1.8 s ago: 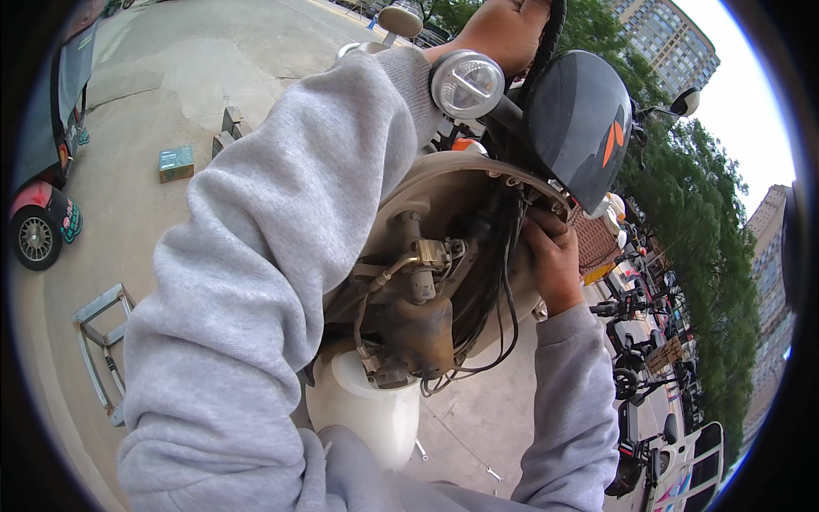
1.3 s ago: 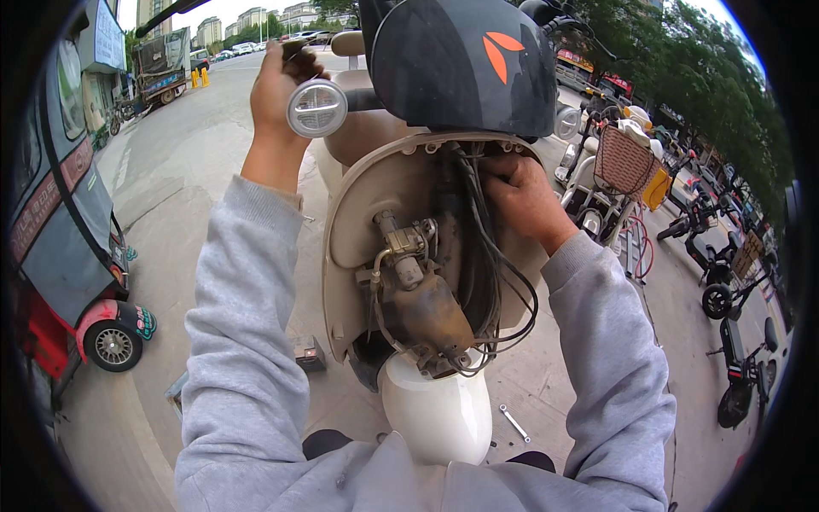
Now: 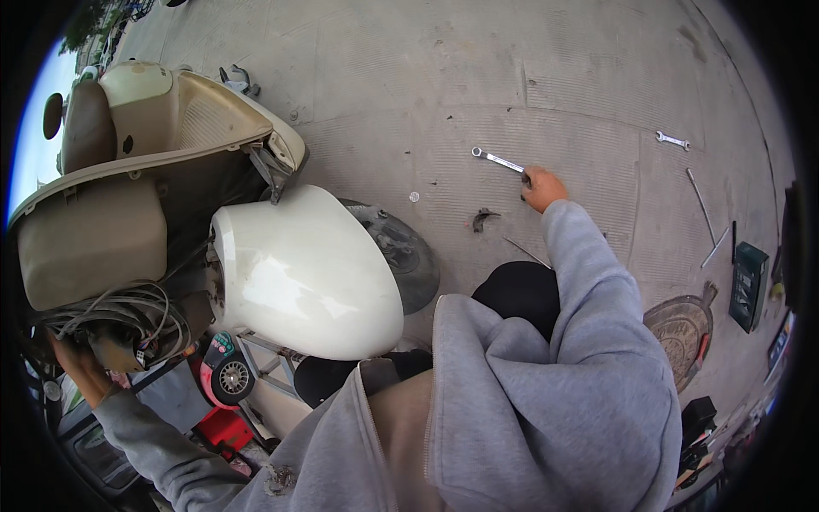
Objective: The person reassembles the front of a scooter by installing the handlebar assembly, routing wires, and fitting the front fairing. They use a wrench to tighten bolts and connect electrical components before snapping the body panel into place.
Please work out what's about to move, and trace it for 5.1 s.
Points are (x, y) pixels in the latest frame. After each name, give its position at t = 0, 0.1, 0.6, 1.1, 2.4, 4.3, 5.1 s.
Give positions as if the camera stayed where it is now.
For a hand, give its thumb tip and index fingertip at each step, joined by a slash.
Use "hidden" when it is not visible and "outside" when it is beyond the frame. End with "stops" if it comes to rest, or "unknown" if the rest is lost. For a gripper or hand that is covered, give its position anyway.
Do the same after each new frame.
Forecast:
small metal clamp block with nut: (526, 180) (524, 195) (466, 98) (66, 356) hidden (46, 212) hidden
left hand: (49, 317)/(54, 302) (49, 319)/(54, 304) (51, 304)/(52, 286) (66, 359)/(61, 332) (42, 282)/(47, 268) (49, 285)/(48, 272) (47, 305)/(49, 285)
right hand: (527, 187)/(527, 180) (526, 199)/(526, 192) (455, 111)/(452, 99) (71, 366)/(61, 373) (37, 296)/(32, 262) (49, 222)/(48, 212) (495, 216)/(485, 198)

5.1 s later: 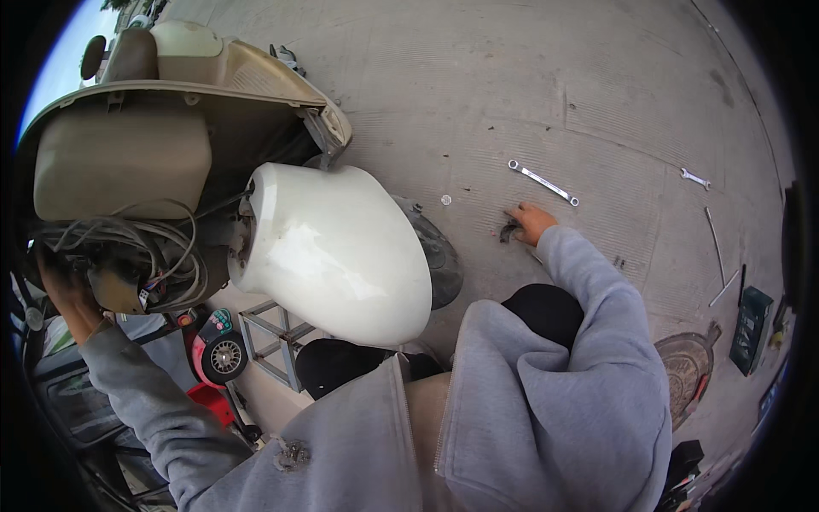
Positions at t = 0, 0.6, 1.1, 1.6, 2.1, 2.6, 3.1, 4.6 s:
dark curved metal bracket: (509, 230) (261, 72) hidden hidden hidden hidden hidden hidden
left hand: (50, 235)/(58, 216) (54, 214)/(56, 200) (56, 192)/(66, 172) (46, 190)/(66, 152) (52, 188)/(58, 163) (54, 170)/(57, 148) (62, 153)/(55, 137) (47, 178)/(49, 147)
right hand: (520, 231)/(512, 212) (330, 52)/(305, 26) (36, 161)/(35, 163) (50, 154)/(52, 138) (52, 165)/(60, 135) (67, 179)/(54, 155) (63, 174)/(54, 134) (60, 194)/(53, 151)

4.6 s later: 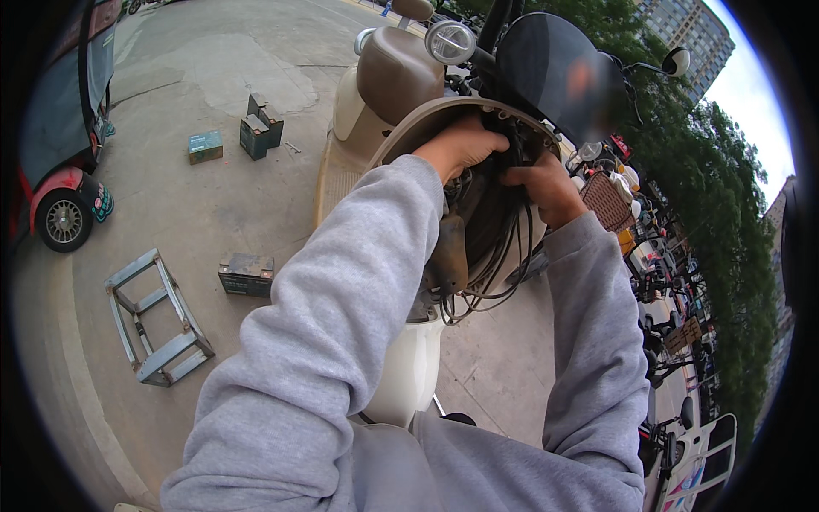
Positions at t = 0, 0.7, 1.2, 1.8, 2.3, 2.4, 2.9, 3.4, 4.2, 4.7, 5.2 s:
long silver ring wrench: (439, 406) (439, 406) (439, 406) (439, 406) (439, 406) (439, 406) (439, 406) (425, 397) (538, 307) (454, 202) (487, 120)
left hand: (507, 144)/(507, 128) (495, 148)/(487, 135) (497, 146)/(486, 114) (477, 119)/(471, 110) (479, 116)/(457, 113) (479, 119)/(467, 113) (464, 107)/(446, 96) (394, 19)/(387, 23) (466, 114)/(459, 111) (458, 148)/(450, 132) (476, 107)/(467, 109)
right hand: (504, 178)/(506, 140) (502, 176)/(500, 140) (501, 177)/(495, 148) (498, 161)/(497, 155) (519, 153)/(509, 151) (532, 159)/(522, 153) (494, 329)/(489, 326) (427, 412)/(427, 411) (507, 337)/(500, 336) (446, 323)/(462, 294) (431, 381)/(429, 377)

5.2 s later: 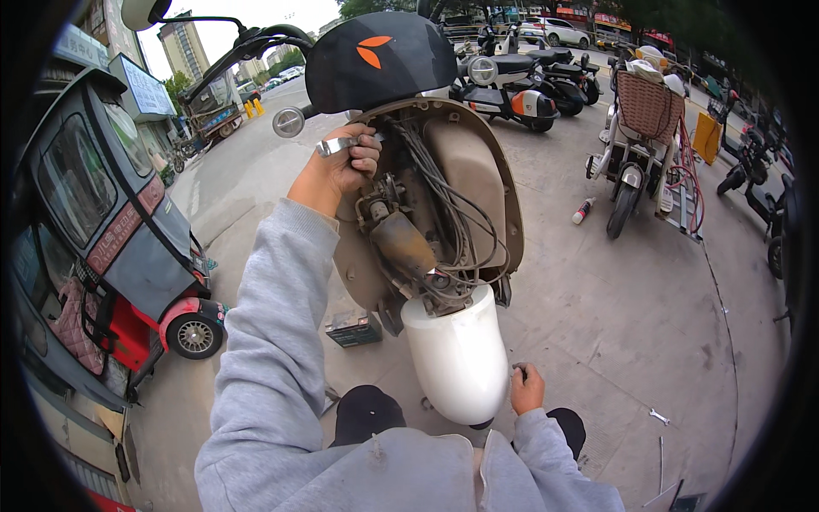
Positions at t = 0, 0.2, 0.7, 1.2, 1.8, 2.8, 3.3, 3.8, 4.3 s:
long silver ring wrench: (346, 142) (358, 151) (343, 175) (338, 139) (348, 149) (381, 162) (354, 163) (346, 140) (367, 147)
left hand: (369, 127)/(359, 135) (376, 137)/(371, 142) (362, 151)/(362, 150) (360, 127)/(351, 134) (366, 126)/(355, 139) (385, 180)/(380, 163) (352, 181)/(343, 164) (359, 132)/(350, 140) (362, 150)/(360, 155)
right hand: (518, 370)/(517, 367) (520, 375)/(520, 374) (516, 375)/(517, 375) (510, 380)/(511, 381) (508, 379)/(509, 380) stops

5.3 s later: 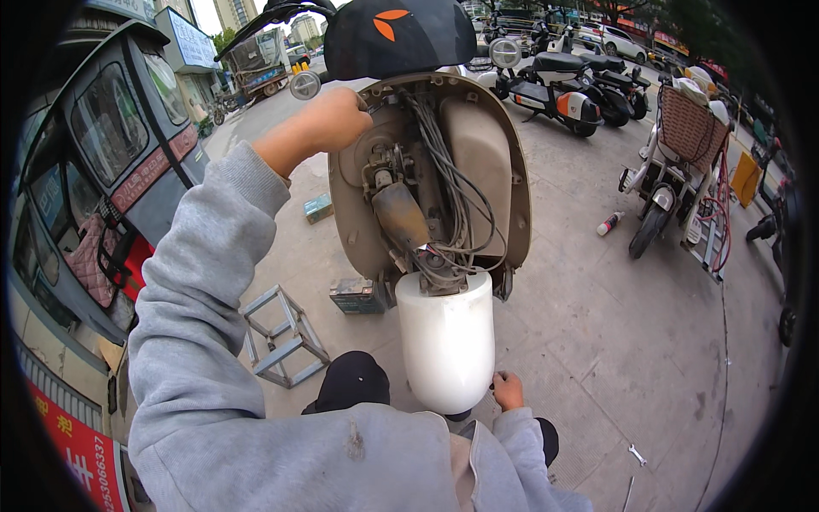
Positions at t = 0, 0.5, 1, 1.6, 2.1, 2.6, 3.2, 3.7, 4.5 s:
scooter handlebar assembly with black cover: (399, 35) (399, 35) (399, 35) (399, 35) (399, 35) (399, 35) (399, 35) (399, 35) outside
long silver ring wrench: (365, 111) (362, 96) (370, 112) (383, 126) (387, 132) (371, 131) (378, 123) hidden hidden
left hand: (359, 123)/(357, 123) (366, 102)/(356, 106) (369, 114)/(360, 118) (382, 134)/(377, 146) (389, 144)/(390, 158) (366, 139)/(377, 156) (381, 136)/(378, 144) (391, 149)/(403, 178) (266, 40)/(267, 60)
right hand: (494, 374)/(493, 379) (496, 373)/(495, 378) (494, 373)/(492, 379) (498, 380)/(496, 384) (500, 372)/(499, 375) (506, 384)/(503, 388) (469, 469)/(461, 470) (427, 175)/(429, 196) (406, 162)/(417, 201)

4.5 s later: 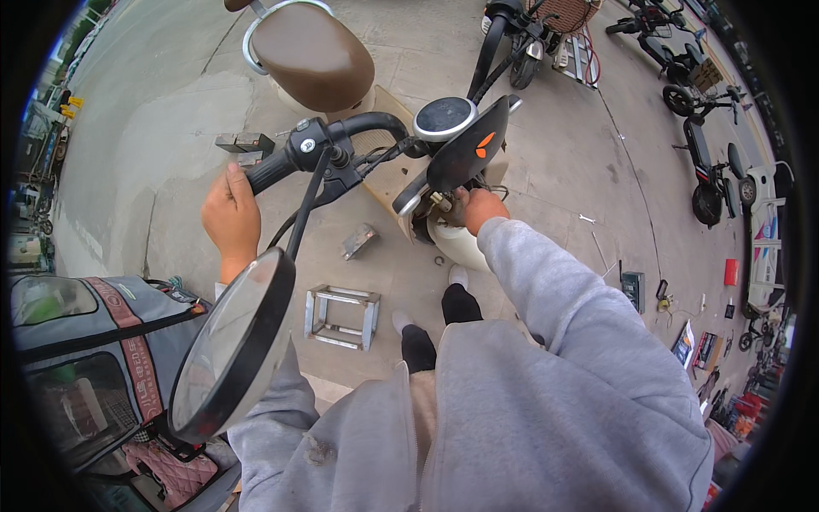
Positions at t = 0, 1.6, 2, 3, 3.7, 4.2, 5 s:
scooter handlebar assembly with black cover: (467, 145) (442, 131) (404, 135) (484, 122) (414, 137) (476, 145) (478, 154)
long silver ring wrench: hidden (444, 191) (429, 195) (459, 171) (431, 194) (448, 197) (439, 201)
left hand: (236, 167)/(246, 182) (245, 128)/(247, 149) (228, 108)/(229, 123) (338, 155)/(299, 168) (251, 141)/(236, 139) (282, 158)/(266, 144) (308, 152)/(284, 150)
right hand: (459, 191)/(470, 205) (446, 194)/(446, 205) (428, 198)/(427, 210) (462, 180)/(465, 185) (434, 201)/(433, 213) (451, 198)/(458, 207) (442, 212)/(452, 221)

